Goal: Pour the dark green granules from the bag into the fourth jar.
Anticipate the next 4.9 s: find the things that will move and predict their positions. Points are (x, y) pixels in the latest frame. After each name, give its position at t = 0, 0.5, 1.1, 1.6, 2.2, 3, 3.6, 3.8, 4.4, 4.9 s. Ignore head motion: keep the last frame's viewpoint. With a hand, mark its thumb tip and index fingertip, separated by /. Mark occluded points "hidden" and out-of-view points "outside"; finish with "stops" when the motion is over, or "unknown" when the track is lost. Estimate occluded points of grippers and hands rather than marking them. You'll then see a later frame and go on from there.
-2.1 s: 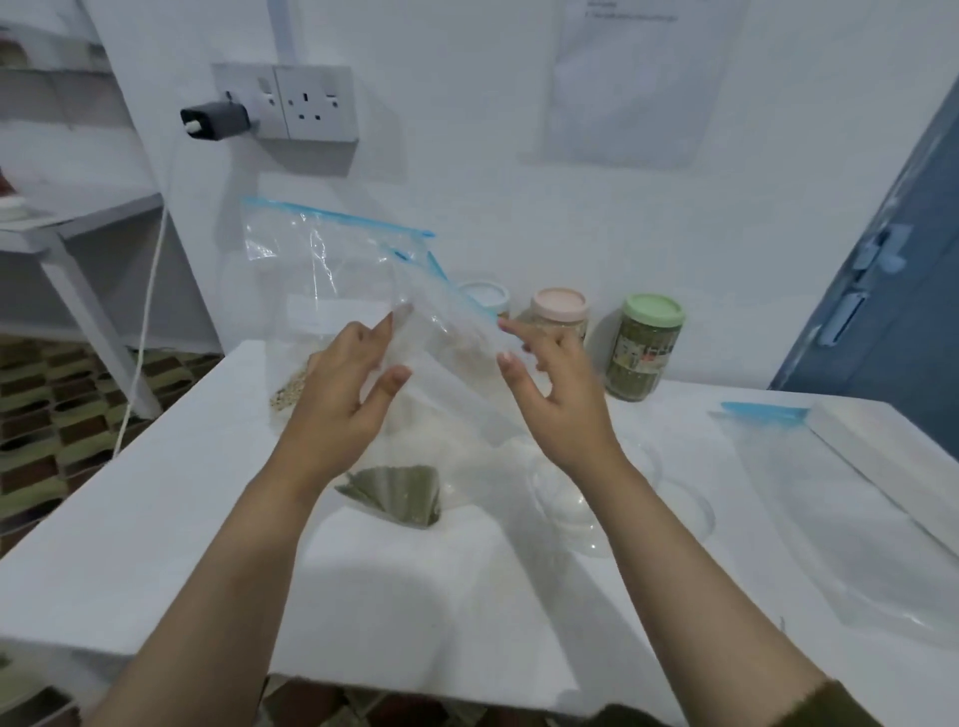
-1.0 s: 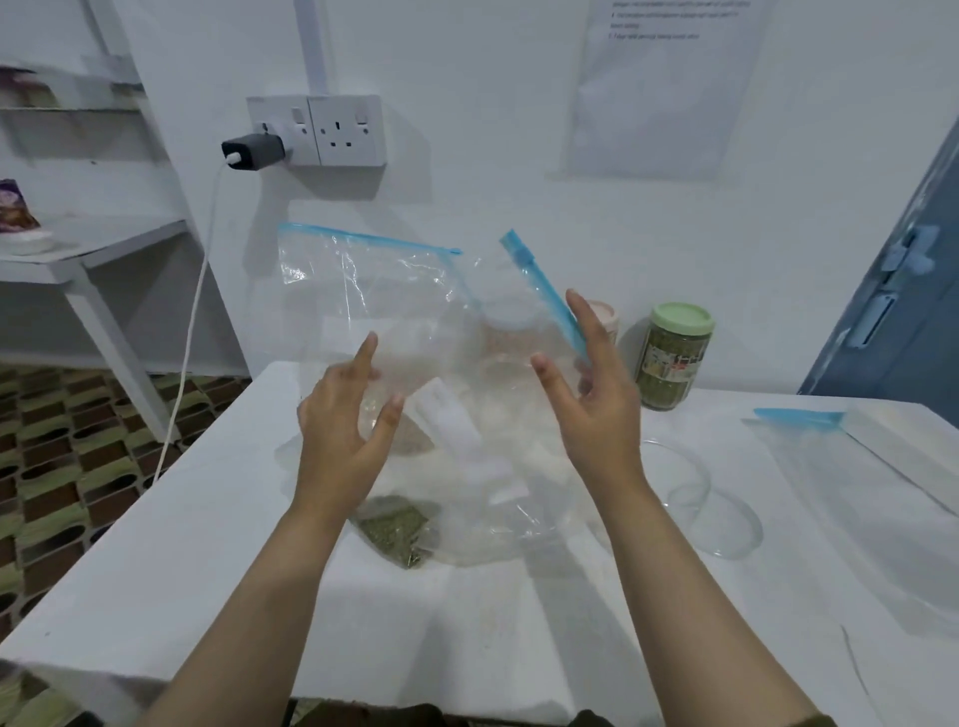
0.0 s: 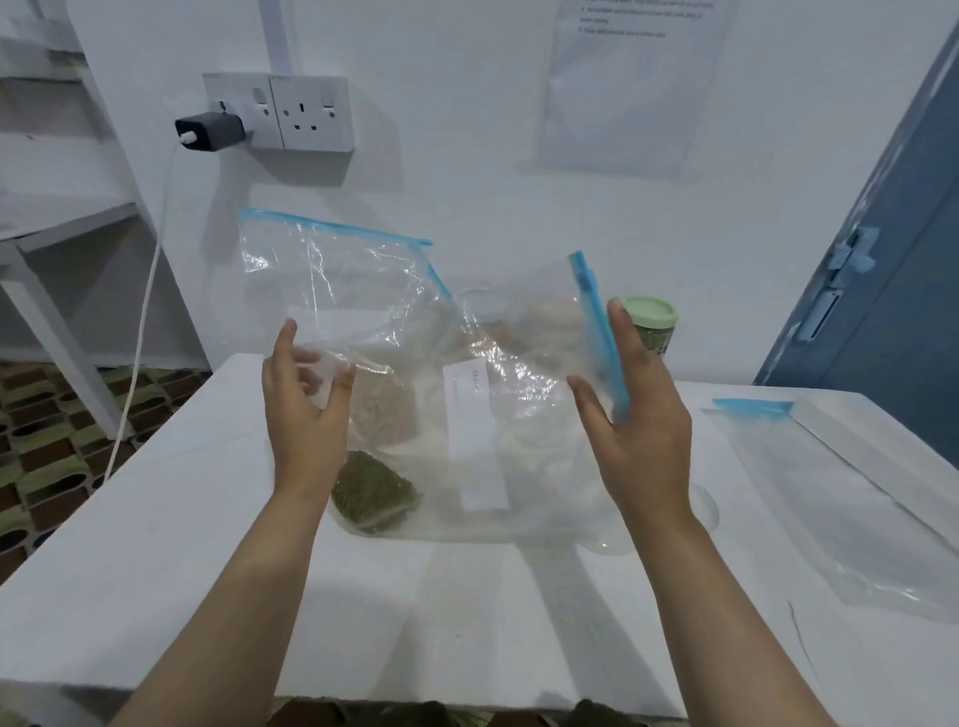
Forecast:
clear zip bag with blue seal (for green granules): (477, 420) (489, 413) (476, 336) (493, 319) (512, 317) (540, 315) (560, 317) (567, 313) (578, 311) (577, 313)
left hand: (345, 364)/(291, 323) (337, 361)/(298, 311) (333, 250)/(292, 185) (347, 211)/(306, 140) (370, 193)/(336, 115) (409, 164)/(385, 84) (449, 150)/(441, 72) (461, 136)/(456, 54) (483, 120)/(483, 33) (493, 116)/(494, 31)
right hand: (573, 380)/(621, 305) (599, 372)/(606, 321) (610, 294)/(637, 237) (625, 292)/(651, 245) (639, 301)/(664, 260) (652, 309)/(711, 262) (666, 328)/(734, 284) (672, 323)/(743, 280) (682, 327)/(755, 285) (678, 328)/(751, 291)

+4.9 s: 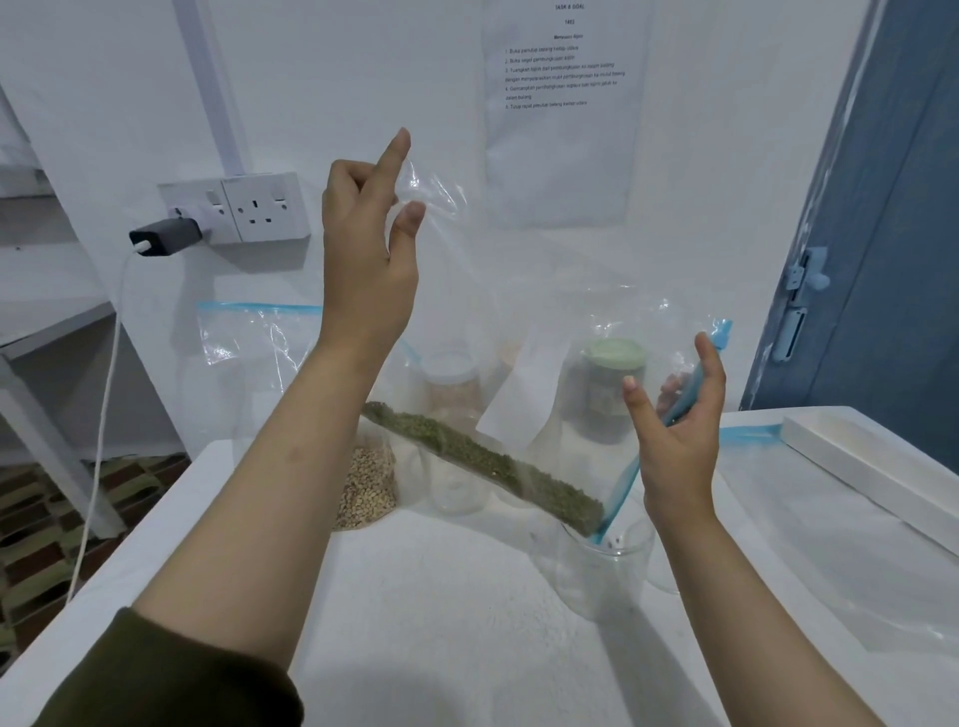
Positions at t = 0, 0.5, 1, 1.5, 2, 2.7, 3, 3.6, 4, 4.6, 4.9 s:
clear zip bag with blue seal (for green granules): (524, 378) (528, 382) (527, 382) (533, 386) (537, 385) (540, 385) (541, 385) (562, 374) (549, 379) (541, 367) (555, 367)
left hand: (411, 205)/(401, 132) (416, 204)/(405, 132) (422, 207)/(409, 135) (429, 210)/(419, 138) (435, 207)/(425, 134) (438, 205)/(427, 130) (442, 202)/(432, 129) (481, 206)/(481, 133) (482, 203)/(482, 133) (448, 295)/(385, 224) (446, 289)/(417, 224)
right hand: (630, 379)/(696, 333) (627, 377)/(689, 333) (626, 375)/(686, 336) (625, 386)/(693, 340) (629, 388)/(698, 342) (625, 391)/(693, 342) (629, 391)/(697, 338) (617, 436)/(639, 389) (567, 320)/(586, 244) (614, 314)/(612, 251) (639, 305)/(653, 240)

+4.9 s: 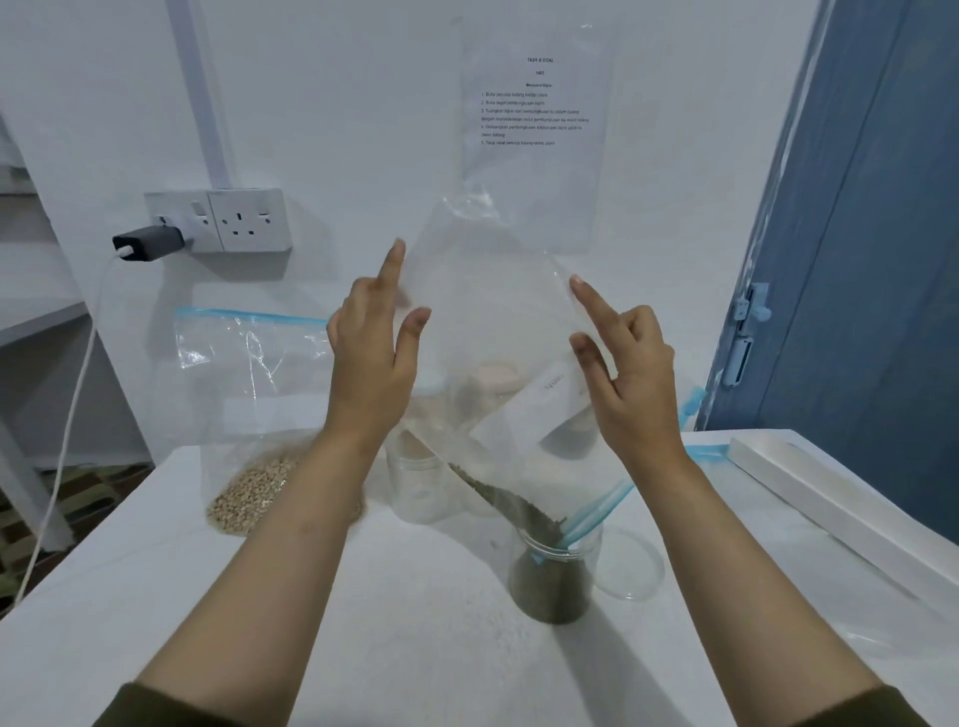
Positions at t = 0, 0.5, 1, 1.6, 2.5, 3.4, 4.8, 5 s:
clear zip bag with blue seal (for green granules): (509, 378) (513, 386) (515, 381) (519, 370) (559, 356) (597, 350) (615, 373) (617, 367)
left hand: (414, 304)/(389, 245) (435, 356)/(343, 329) (387, 347)/(384, 326) (398, 330)/(374, 301) (489, 359)/(426, 315) (505, 364)/(457, 304) (529, 449)/(542, 402) (517, 454)/(541, 406)
right hand: (584, 325)/(595, 269) (594, 336)/(611, 278) (599, 337)/(616, 283) (617, 341)/(632, 293) (659, 355)/(677, 314) (700, 357)/(709, 320) (714, 392)/(713, 355) (718, 385)/(717, 347)

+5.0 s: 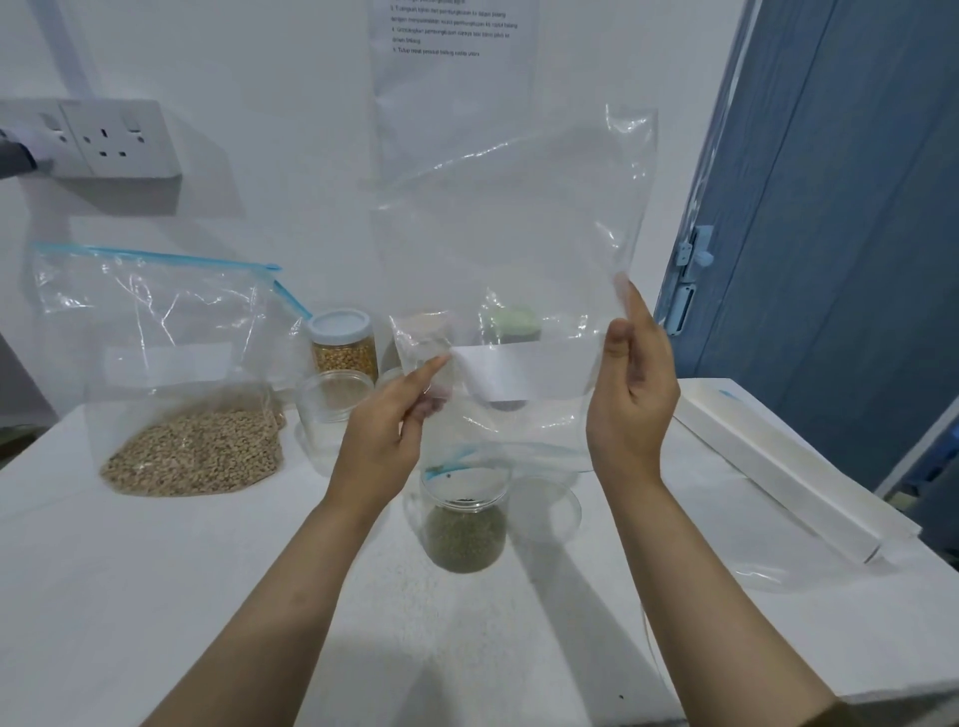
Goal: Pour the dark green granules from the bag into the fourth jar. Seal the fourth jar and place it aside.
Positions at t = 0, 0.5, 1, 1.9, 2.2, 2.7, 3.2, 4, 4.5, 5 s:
clear zip bag with blue seal (for green granules): (517, 307) (525, 300) (542, 300) (531, 295) (523, 294) (534, 302) (550, 353) (660, 386) (686, 501) (679, 530)
long white box: (775, 469) (775, 469) (775, 469) (775, 469) (775, 469) (775, 469) (775, 469) hidden hidden (735, 454)
left hand: (418, 404)/(439, 351) (440, 435)/(436, 363) (445, 455)/(417, 373) (427, 441)/(411, 380) (446, 449)/(400, 379) (446, 445)/(415, 376) (428, 422)/(425, 383) (533, 353)/(485, 317) (630, 452)/(568, 395) (595, 462)/(577, 435)
right hand: (616, 324)/(620, 283) (626, 328)/(632, 284) (648, 322)/(653, 281) (630, 319)/(629, 275) (619, 319)/(620, 278) (608, 321)/(617, 275) (605, 366)/(641, 286) (791, 372)/(780, 388) (751, 441)/(768, 402) (775, 480)/(784, 429)

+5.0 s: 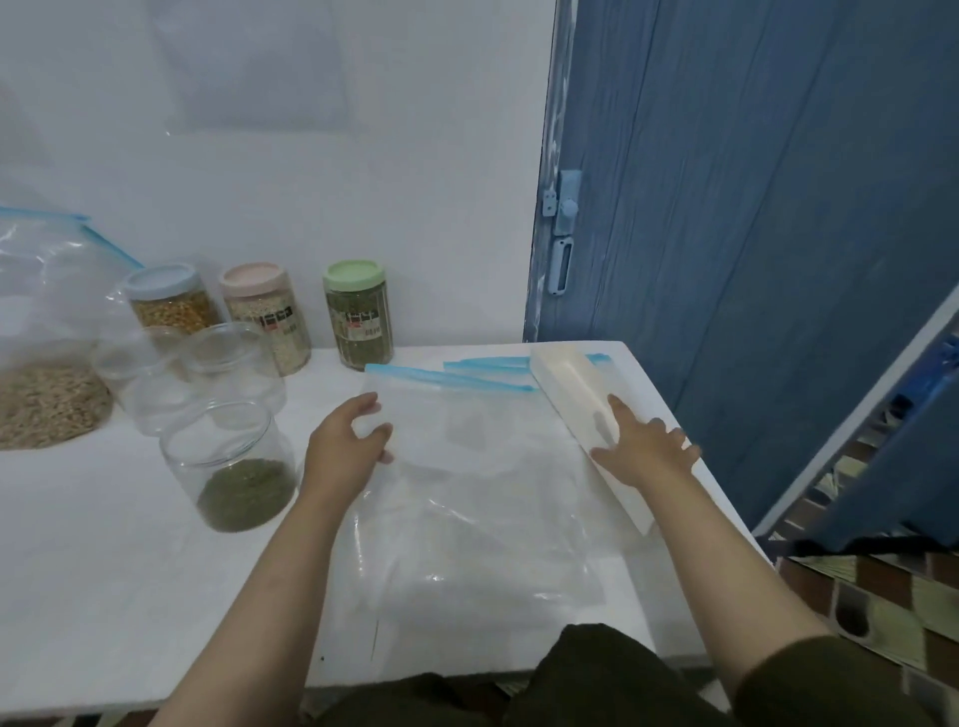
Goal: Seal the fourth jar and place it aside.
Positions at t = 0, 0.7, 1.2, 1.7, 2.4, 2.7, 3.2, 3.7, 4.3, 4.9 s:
clear zip bag with blue seal (for green granules): (465, 495) (531, 471) (530, 458) stops
clear plastic jar: (232, 468) (232, 468) (232, 468) (232, 468) (232, 468) (255, 474) stops
clear round lid: (341, 473) (341, 473) (341, 473) (341, 473) (341, 473) (341, 473) (321, 432) (221, 411) (220, 430) (225, 432)
long white box: (587, 420) (619, 385) (598, 422) (612, 438) stops
left hand: (384, 424)/(375, 395) (480, 406)/(457, 382) (512, 404)/(486, 381) (537, 489)/(507, 448) (474, 442)/(454, 402) (234, 382)/(231, 347) (159, 422)/(171, 394) (165, 408)/(189, 387) (141, 422)/(177, 398) (140, 422)/(181, 405)
right hand: (593, 446)/(618, 393) (614, 396)/(658, 347) (595, 425)/(629, 384) (614, 454)/(607, 418) (542, 437)/(546, 407) (356, 470)/(363, 437) (289, 441)/(318, 412) (210, 413)/(271, 375) (262, 406)/(253, 404) (266, 408)/(253, 405)

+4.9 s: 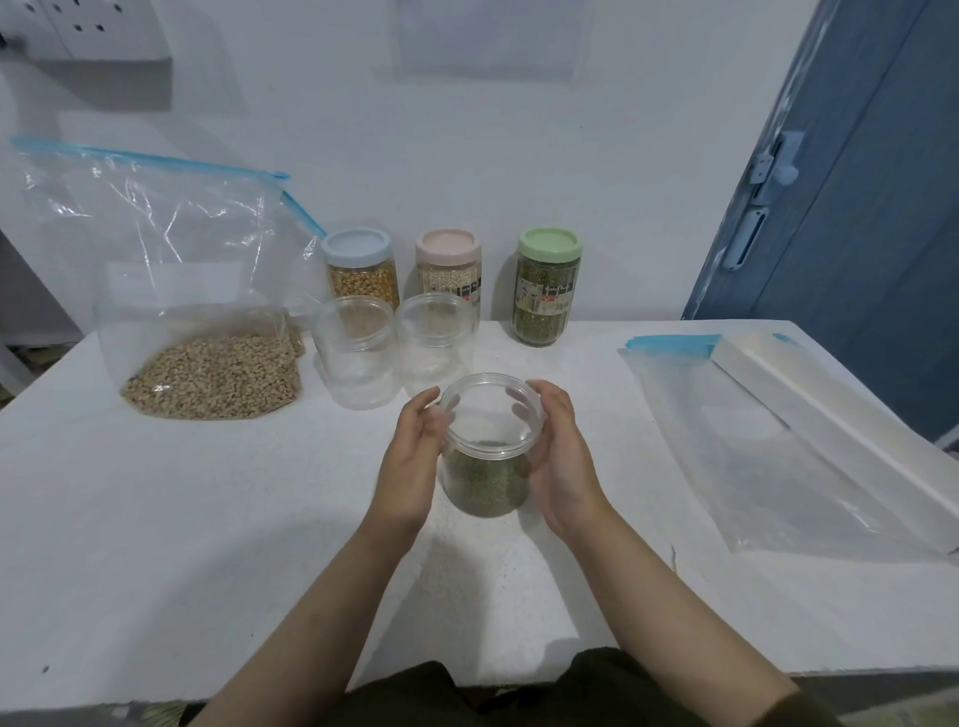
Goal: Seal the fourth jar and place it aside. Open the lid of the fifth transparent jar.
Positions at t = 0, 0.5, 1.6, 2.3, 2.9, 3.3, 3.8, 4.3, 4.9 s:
clear plastic jar: (489, 454) (489, 455) (553, 351) stops
clear round lid: (490, 412) (489, 416) (559, 314) stops
clear plastic jar: (436, 342) (436, 342) (436, 342) (445, 359) (421, 463) (415, 474) (409, 478) stops
clear round lid: (435, 313) (435, 313) (435, 313) (439, 323) (415, 428) (410, 439) stops
left hand: (440, 403)/(444, 383) (470, 419)/(453, 380) (531, 303)/(522, 291) (423, 328)/(403, 315) (393, 442)/(367, 391) (395, 469)/(364, 396) (388, 488)/(373, 413) (383, 486)/(371, 414) (376, 489)/(369, 418)
right hand: (536, 389)/(517, 385) (524, 390)/(507, 373) (594, 301)/(587, 281) (459, 324)/(466, 294) (448, 428)/(447, 396) (465, 414)/(455, 393) (433, 458)/(454, 417) (429, 463)/(459, 400) (424, 474)/(461, 415)

